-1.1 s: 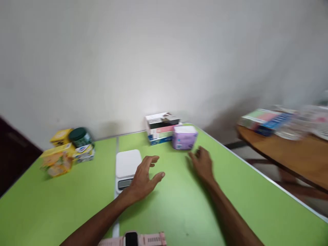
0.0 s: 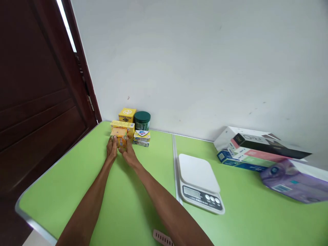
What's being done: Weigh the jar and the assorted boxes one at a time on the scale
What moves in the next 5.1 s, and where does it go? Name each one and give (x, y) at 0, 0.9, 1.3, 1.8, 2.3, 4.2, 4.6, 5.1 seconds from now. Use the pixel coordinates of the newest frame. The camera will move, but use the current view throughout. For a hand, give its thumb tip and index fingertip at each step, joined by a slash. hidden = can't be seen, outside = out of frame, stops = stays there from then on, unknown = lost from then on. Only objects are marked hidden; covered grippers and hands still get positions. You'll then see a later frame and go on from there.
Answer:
orange tissue pack: (119, 138) (165, 169) (201, 163) (193, 162) (266, 171) stops
left hand: (115, 136)/(118, 137) (168, 186)/(157, 167) (211, 180)/(199, 162) (205, 181)/(194, 159) (175, 166)/(167, 158) (227, 169)/(217, 150) (139, 149)/(133, 142) (139, 141)/(137, 139)
right hand: (119, 149)/(124, 135) (182, 182)/(176, 180) (231, 180)/(222, 177) (227, 181)/(221, 170) (237, 190)/(228, 183) unknown

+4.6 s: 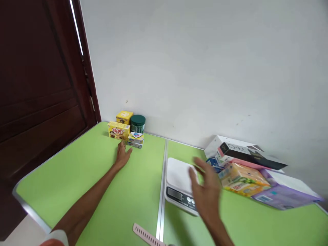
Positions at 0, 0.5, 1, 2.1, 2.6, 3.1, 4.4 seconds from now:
white and yellow soap pack: (136, 140) (135, 139) (135, 157) (183, 166) (184, 171) (184, 171) (285, 223)
left hand: (131, 149)/(126, 142) (132, 142)/(130, 140) (130, 164)/(129, 152) (178, 177)/(174, 163) (172, 172)/(166, 155) (157, 161)/(152, 156) (284, 240)/(272, 213)
right hand: (188, 168)/(192, 160) (140, 136)/(140, 138) (134, 160)/(139, 148) (190, 184)/(192, 167) (205, 185)/(203, 164) (220, 190)/(212, 187) outside/(315, 230)

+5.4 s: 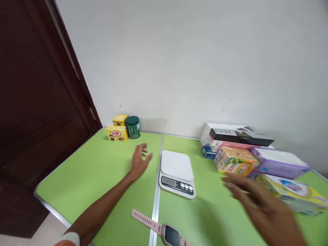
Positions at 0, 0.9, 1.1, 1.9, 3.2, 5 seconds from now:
long yellow snack box: (117, 133) (118, 135) (116, 141) (178, 157) (180, 157) (240, 174)
left hand: (152, 154)/(148, 145) (118, 138)/(110, 136) (116, 145)/(109, 142) (168, 170)/(159, 153) (170, 166)/(161, 151) (137, 151)/(130, 143)

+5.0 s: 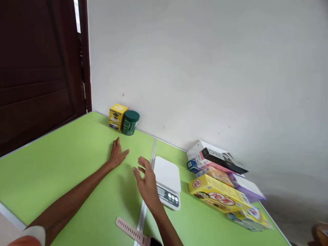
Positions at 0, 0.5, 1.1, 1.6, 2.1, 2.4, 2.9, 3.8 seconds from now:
green lidded jar: (131, 122) (131, 122) (122, 138) (181, 166) (183, 164) (180, 167) (180, 167) (181, 163)
left hand: (129, 149)/(123, 138) (132, 136)/(123, 126) (126, 149)/(116, 139) (179, 181)/(168, 161) (181, 180)/(170, 159) (158, 170)/(148, 153) (146, 164)/(141, 155) (185, 175)/(175, 151)
right hand: (137, 165)/(139, 157) (143, 119)/(134, 121) (135, 137)/(125, 139) (196, 177)/(183, 167) (200, 177)/(185, 167) (203, 199)/(189, 191) (198, 201)/(187, 196) (168, 172)/(191, 160)

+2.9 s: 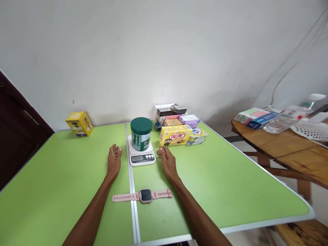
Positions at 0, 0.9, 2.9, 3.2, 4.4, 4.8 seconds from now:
green lidded jar: (141, 134) (141, 131) hidden hidden (212, 141) (212, 141)
yellow cube box: (80, 124) (80, 124) (80, 124) (80, 124) (92, 157) (96, 155)
left hand: (120, 148)/(116, 145) (147, 138)/(135, 125) (102, 157)/(92, 150) (93, 137)/(72, 137) (99, 174)/(89, 163) (104, 171)/(99, 162)
right hand: (162, 149)/(158, 151) (138, 143)/(149, 125) (135, 143)/(134, 139) (92, 163)/(92, 155) (99, 173)/(102, 155) (108, 169)/(108, 158)

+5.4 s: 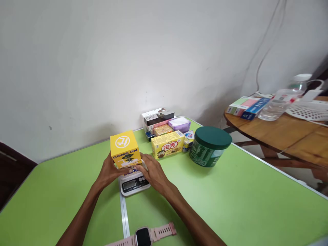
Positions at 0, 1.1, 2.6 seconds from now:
yellow cube box: (126, 152) (129, 154) (185, 155)
right hand: (136, 165)/(134, 155) (156, 177)/(155, 174) (195, 170)/(198, 158)

